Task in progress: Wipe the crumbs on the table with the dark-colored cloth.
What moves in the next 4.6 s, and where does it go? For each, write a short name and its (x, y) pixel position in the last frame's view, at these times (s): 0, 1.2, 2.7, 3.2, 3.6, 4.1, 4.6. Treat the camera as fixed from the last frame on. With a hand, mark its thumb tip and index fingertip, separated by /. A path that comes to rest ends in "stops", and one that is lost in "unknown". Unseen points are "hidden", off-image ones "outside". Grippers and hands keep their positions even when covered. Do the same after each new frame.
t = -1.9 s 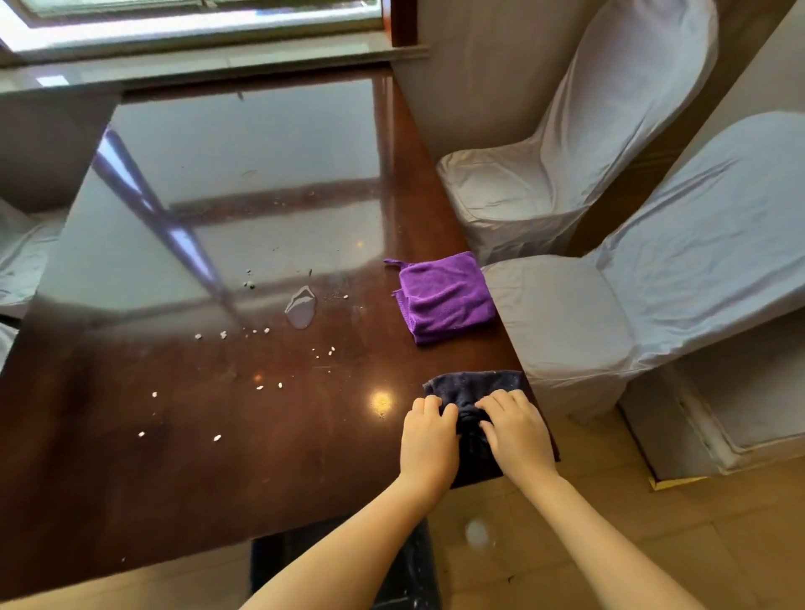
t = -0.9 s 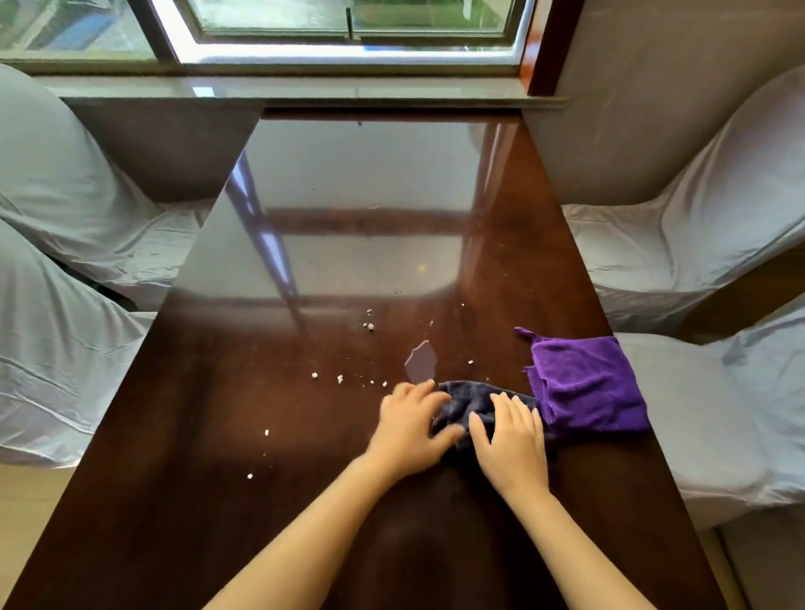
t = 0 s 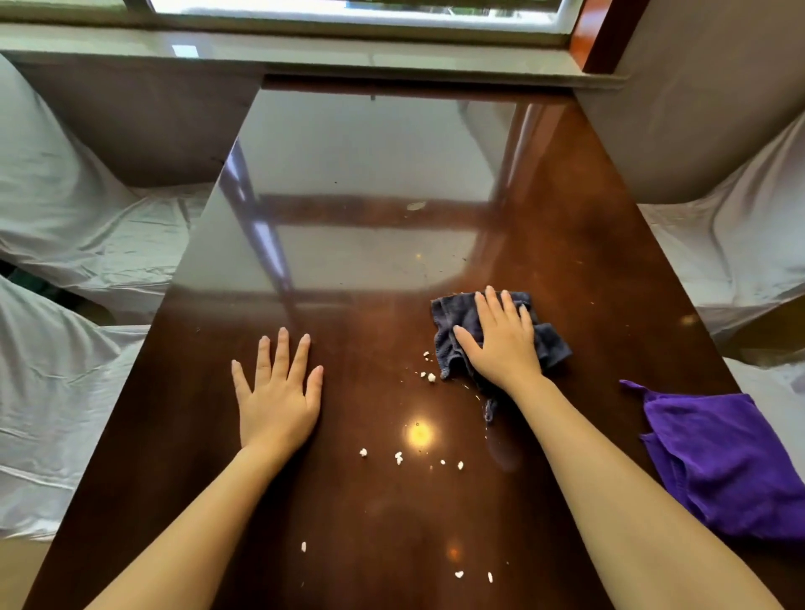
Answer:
dark navy cloth: (493, 340) (438, 454) (470, 498) outside outside outside outside
left hand: (316, 369)/(300, 334) (258, 459)/(245, 413) (284, 571)/(258, 517) (297, 609)/(275, 550) outside/(279, 555) outside/(290, 586) outside/(291, 584)
right hand: (458, 325)/(481, 291) (415, 464)/(407, 433) (467, 525)/(442, 472) outside outside outside outside

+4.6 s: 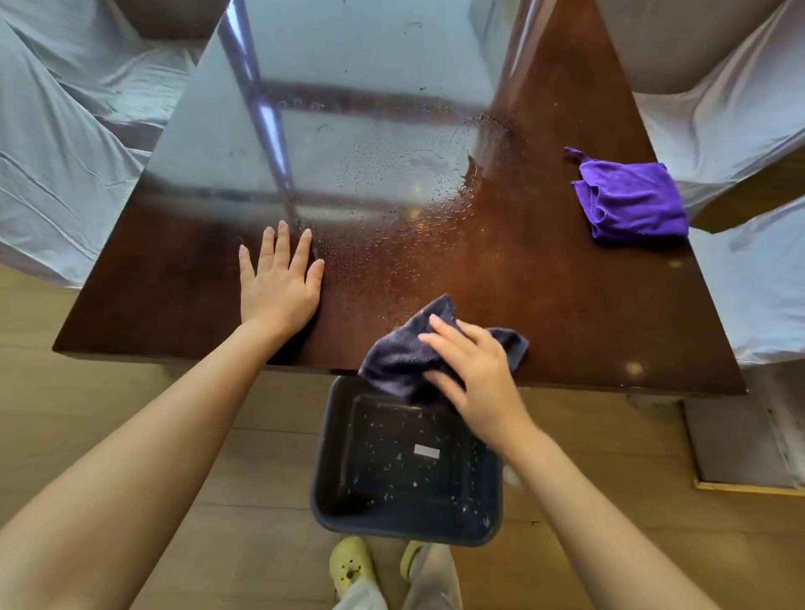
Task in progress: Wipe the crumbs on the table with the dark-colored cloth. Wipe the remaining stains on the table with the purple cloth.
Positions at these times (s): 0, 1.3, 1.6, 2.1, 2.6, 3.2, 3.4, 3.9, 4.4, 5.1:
dark navy cloth: (438, 355) (634, 335) (668, 333) stops
purple cloth: (631, 200) (631, 200) (631, 200) (635, 182) (578, 192) (536, 173) (525, 148) (466, 92) (412, 117) (419, 166)
left hand: (317, 261)/(303, 230) (656, 314)/(659, 281) (638, 253)/(637, 222) (622, 190)/(618, 194) (526, 184)/(536, 184) (347, 112)/(334, 93) (347, 110)/(335, 89) (340, 107)/(333, 83) (333, 109)/(332, 89) (298, 123)/(293, 101)
right hand: (430, 372)/(425, 334) (667, 317)/(658, 290) (677, 262)/(671, 224) (649, 203)/(645, 196) (575, 178)/(571, 183) (504, 170)/(522, 130) (490, 141)/(506, 110) (431, 81)/(443, 61) (393, 133)/(379, 109) (390, 191)/(385, 146)

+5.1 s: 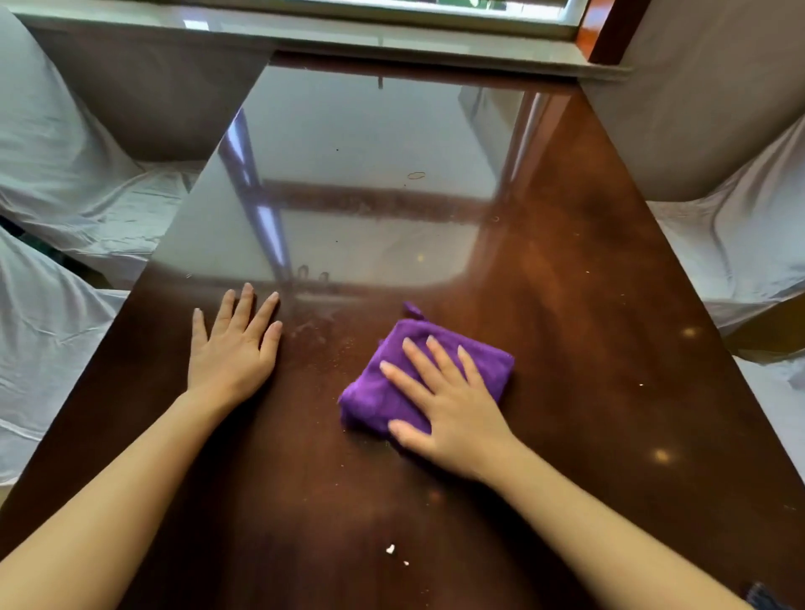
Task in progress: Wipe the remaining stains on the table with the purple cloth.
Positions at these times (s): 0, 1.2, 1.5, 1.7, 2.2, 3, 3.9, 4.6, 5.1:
purple cloth: (428, 381) (406, 361) (430, 295) (477, 334) (606, 422) (389, 425) outside outside outside
left hand: (274, 323)/(271, 291) (278, 367)/(266, 326) (277, 366)/(264, 327) (277, 368)/(264, 328) (280, 368)/(265, 328) (276, 368)/(265, 328) outside/(247, 551) outside/(258, 599) outside/(261, 595)
right hand: (391, 428)/(383, 363) (374, 399)/(365, 348) (396, 306)/(404, 274) (443, 341)/(455, 304) (565, 422)/(583, 387) (348, 474)/(342, 412) outside outside outside/(540, 571)

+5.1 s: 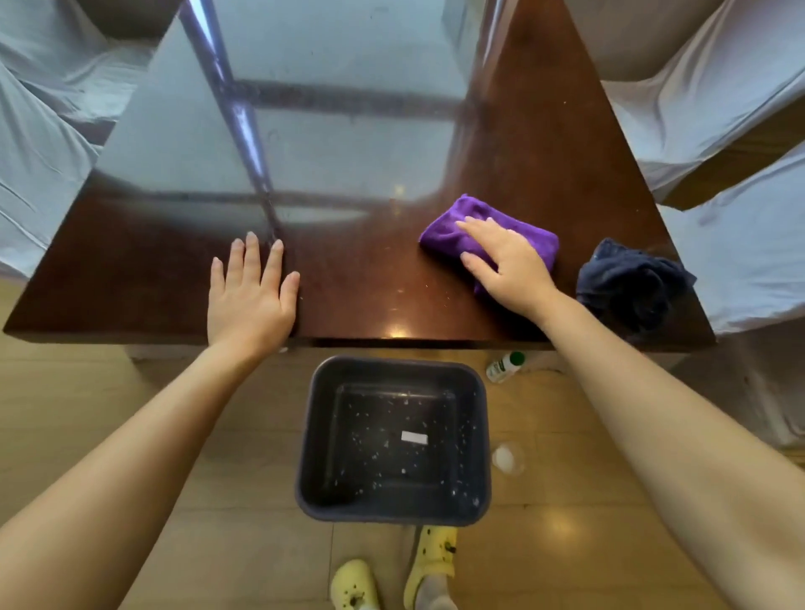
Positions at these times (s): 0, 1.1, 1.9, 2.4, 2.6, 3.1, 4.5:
purple cloth: (488, 245) (386, 224) (291, 284) (262, 169) (253, 215) (449, 294) (643, 167)
left hand: (291, 275)/(272, 241) (206, 265)/(179, 231) (198, 263)/(176, 227) (190, 261)/(157, 224) (177, 263)/(156, 227) (182, 263)/(161, 228) (628, 172)/(633, 141)
right hand: (464, 256)/(460, 223) (355, 232)/(351, 202) (268, 313)/(241, 275) (227, 177)/(226, 151) (231, 247)/(214, 215) (419, 321)/(412, 275) (653, 180)/(646, 146)

